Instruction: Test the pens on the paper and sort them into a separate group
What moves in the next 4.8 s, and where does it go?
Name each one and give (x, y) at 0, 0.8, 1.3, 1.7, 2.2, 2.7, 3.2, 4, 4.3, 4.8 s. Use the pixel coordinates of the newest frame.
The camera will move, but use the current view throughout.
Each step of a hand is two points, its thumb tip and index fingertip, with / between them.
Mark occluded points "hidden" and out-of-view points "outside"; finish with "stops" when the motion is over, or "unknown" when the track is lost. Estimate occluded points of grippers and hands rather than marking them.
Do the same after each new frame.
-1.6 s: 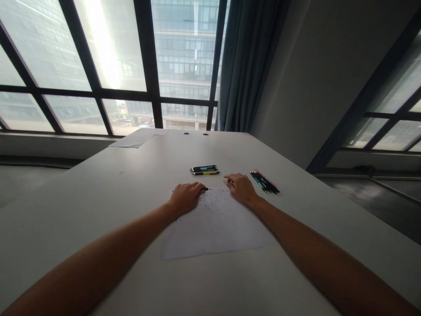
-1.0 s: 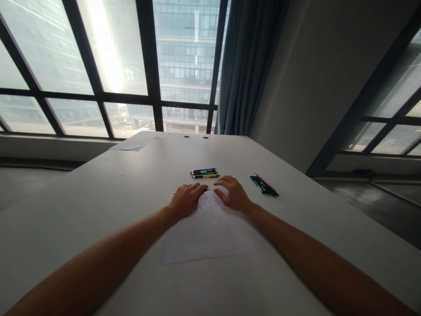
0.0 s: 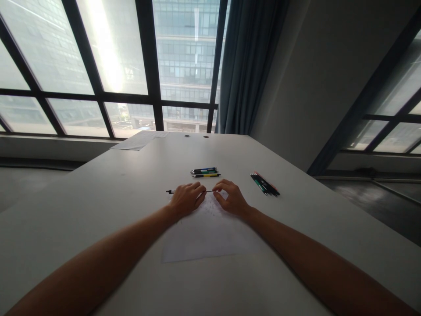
thin pen refill: (209, 191) (208, 192) (210, 193) (211, 187) (223, 188) (223, 190) (222, 189) (220, 182) (219, 183) (209, 180)
left hand: (205, 193)/(204, 193) (203, 194)/(202, 194) (205, 194)/(204, 195) (201, 190)/(202, 187) (193, 188)/(203, 179) (194, 193)/(209, 189) (190, 193)/(204, 185) (195, 183)/(200, 180) (195, 184)/(200, 181) (195, 187)/(207, 179)
right hand: (216, 192)/(213, 192) (224, 186)/(225, 187) (217, 189)/(216, 189) (222, 188)/(221, 189) (227, 189)/(228, 191) (229, 184)/(229, 187) (225, 189)/(228, 191) (227, 183)/(225, 185) (228, 183)/(225, 186) (220, 186)/(218, 178)

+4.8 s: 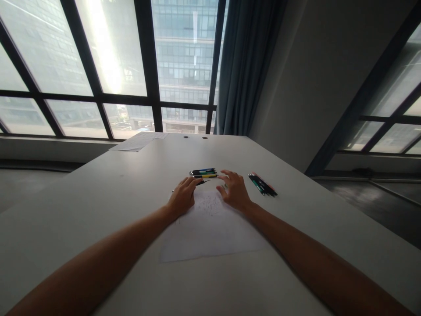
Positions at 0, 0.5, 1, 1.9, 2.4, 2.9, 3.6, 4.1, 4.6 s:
white pen with black grip: (188, 187) (190, 189) (192, 189) (194, 191) (194, 190) (193, 190) (197, 192) stops
left hand: (194, 188)/(205, 180) (194, 191)/(206, 181) (196, 192)/(205, 185) (201, 192)/(206, 189) (199, 192)/(205, 188) (198, 191)/(204, 188) (201, 194)/(207, 191) (201, 193)/(207, 190) (193, 197)/(205, 191)
right hand: (219, 187)/(216, 179) (223, 187)/(223, 189) (221, 184)/(218, 187) (213, 189)/(211, 185) (225, 186)/(223, 187) (215, 188)/(213, 188) stops

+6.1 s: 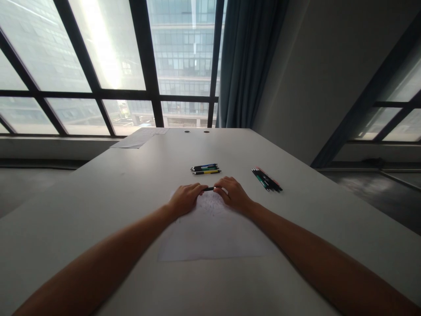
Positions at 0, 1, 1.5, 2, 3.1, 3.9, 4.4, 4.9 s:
white pen with black grip: (199, 190) (200, 189) (200, 189) (200, 190) (218, 182) (222, 191) (225, 192) (232, 183)
scribbled sheet of white paper: (212, 224) (212, 224) (212, 224) (212, 224) (212, 224) (213, 214) (213, 214) (212, 210)
left hand: (196, 194)/(208, 188) (199, 192)/(209, 187) (204, 192)/(210, 188) (205, 192)/(209, 187) (205, 189)/(200, 185) (199, 192)/(203, 191) (199, 193)/(203, 191) (203, 197)/(205, 189)
right hand: (214, 189)/(215, 192) (213, 188)/(213, 188) (213, 188)/(215, 192) (214, 187)/(216, 193) (219, 185)/(211, 183) (204, 206)/(216, 198) (210, 193)/(223, 193) (215, 189)/(221, 189)

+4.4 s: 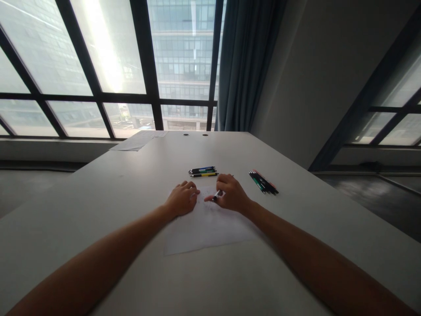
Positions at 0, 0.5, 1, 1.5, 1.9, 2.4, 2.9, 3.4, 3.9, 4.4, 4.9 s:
white pen with black grip: (220, 194) (227, 186) (229, 189) (232, 186) (217, 195) (213, 197) (223, 179) (271, 178) (268, 179) (270, 182) (270, 182)
left hand: (196, 195)/(200, 194) (200, 199)/(202, 191) (201, 200)/(202, 191) (199, 201)/(200, 192) (211, 210)/(218, 196) (214, 217)/(219, 205) (205, 198)/(213, 191) (199, 195)/(201, 194) (198, 195)/(200, 194) (198, 195)/(200, 195) (199, 192)/(200, 191)
right hand: (206, 195)/(219, 195) (211, 191)/(217, 192) (216, 202)/(220, 201) (215, 189)/(218, 191) (214, 186)/(212, 176) (213, 190)/(208, 177) (227, 170)/(224, 160) (270, 176)/(267, 173) (268, 174)/(265, 172) (219, 175)/(216, 174) (219, 176)/(216, 175)

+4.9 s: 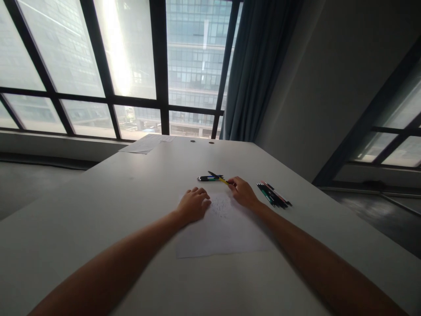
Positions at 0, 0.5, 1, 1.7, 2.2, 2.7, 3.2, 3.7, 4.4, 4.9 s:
yellow pen with black grip: (221, 179) (200, 185) (213, 195) (224, 199) (220, 203) (220, 204) (220, 204) (221, 204) (225, 194) (254, 184)
left hand: (210, 201)/(210, 199) (206, 188)/(208, 189) (212, 200)/(215, 192) (222, 221)/(226, 211) (223, 227)/(227, 211) (223, 225)/(228, 214) (223, 226)/(228, 215) (223, 229)/(229, 215) (221, 219)/(227, 200) (217, 213)/(217, 208)
right hand: (229, 185)/(225, 184) (218, 199)/(215, 192) (221, 199)/(216, 186) (226, 200)/(221, 185) (223, 201)/(217, 188) (222, 202)/(215, 190) (223, 203)/(215, 190) (223, 203)/(215, 191) (229, 191)/(225, 186) (235, 189)/(237, 189)

